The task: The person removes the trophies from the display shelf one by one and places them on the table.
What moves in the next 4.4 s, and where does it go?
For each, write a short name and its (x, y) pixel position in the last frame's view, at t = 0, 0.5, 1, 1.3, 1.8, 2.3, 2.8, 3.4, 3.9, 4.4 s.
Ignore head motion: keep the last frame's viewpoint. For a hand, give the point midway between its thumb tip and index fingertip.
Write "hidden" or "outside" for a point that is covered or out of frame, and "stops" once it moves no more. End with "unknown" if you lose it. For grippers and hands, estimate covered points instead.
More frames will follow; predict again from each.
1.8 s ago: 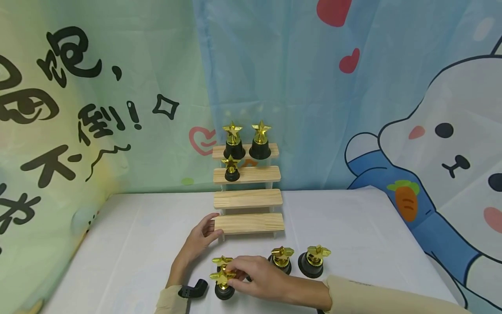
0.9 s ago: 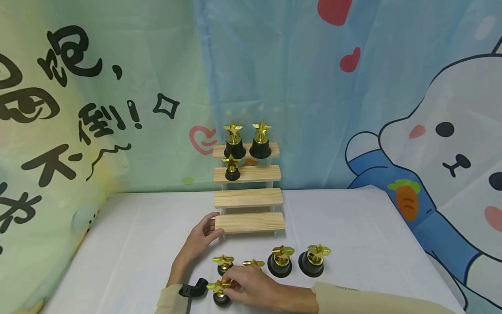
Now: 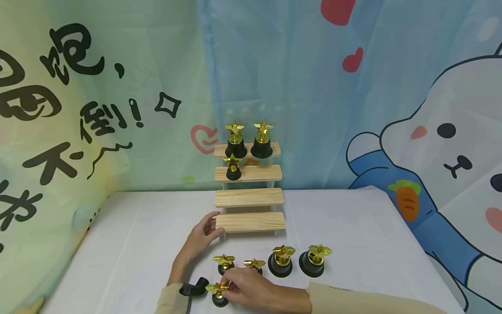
small gold star trophy: (233, 167) (233, 167) (233, 167) (233, 167) (233, 167) (233, 167) (233, 168) (233, 169) (234, 185) (238, 210)
right hand: (235, 285) (235, 284) (236, 271) (241, 237) (256, 186) (257, 165) (249, 161) (246, 164) (248, 178) (252, 202)

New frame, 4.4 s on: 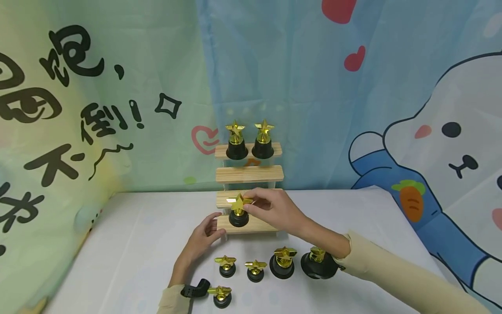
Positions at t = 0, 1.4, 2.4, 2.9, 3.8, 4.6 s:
small gold star trophy: (238, 211) (251, 283) (253, 300) stops
right hand: (253, 203) (264, 272) (265, 291) (265, 294) (268, 290) (273, 266)

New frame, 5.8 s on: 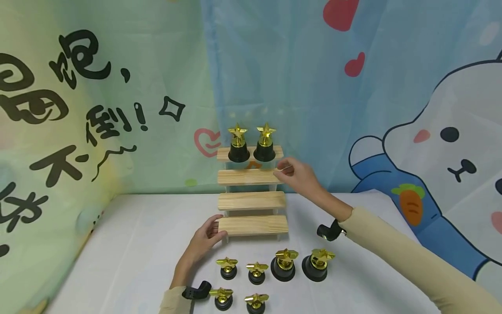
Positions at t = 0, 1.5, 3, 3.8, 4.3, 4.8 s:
large gold star trophy: (265, 144) (264, 145) (277, 205) (286, 238) (291, 262) (291, 277)
right hand: (285, 170) (277, 134) (294, 187) (304, 218) (305, 241) (304, 258)

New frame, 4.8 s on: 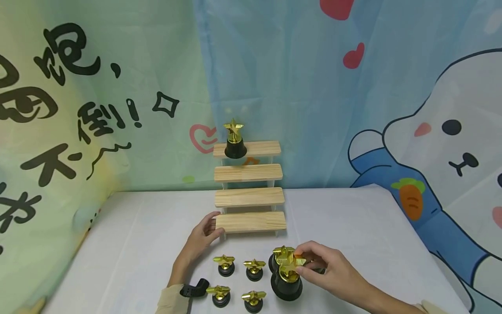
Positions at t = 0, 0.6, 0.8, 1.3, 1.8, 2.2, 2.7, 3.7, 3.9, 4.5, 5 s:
large gold star trophy: (288, 276) (286, 287) (286, 289) (286, 293) stops
right hand: (301, 256) (300, 268) (300, 271) (301, 278) (300, 283) (300, 284) (303, 283) (290, 224) (284, 211) (286, 170) (286, 158)

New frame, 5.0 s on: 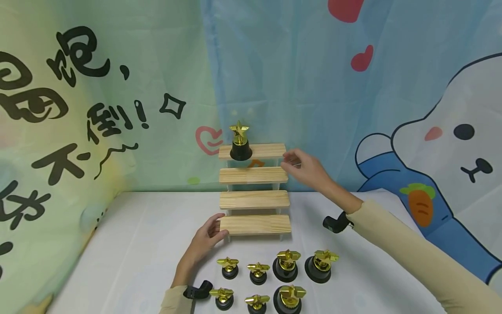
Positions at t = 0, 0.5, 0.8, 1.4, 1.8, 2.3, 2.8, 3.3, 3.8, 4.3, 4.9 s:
large gold star trophy: (240, 143) (240, 143) (240, 143) (240, 143) (239, 147) (241, 168) (256, 201) (286, 232) (309, 263) (317, 272) (329, 289)
right hand: (291, 160) (271, 143) (259, 132) (252, 131) (252, 133) (257, 153) (273, 182) (305, 211) (326, 240) (335, 249) (345, 268)

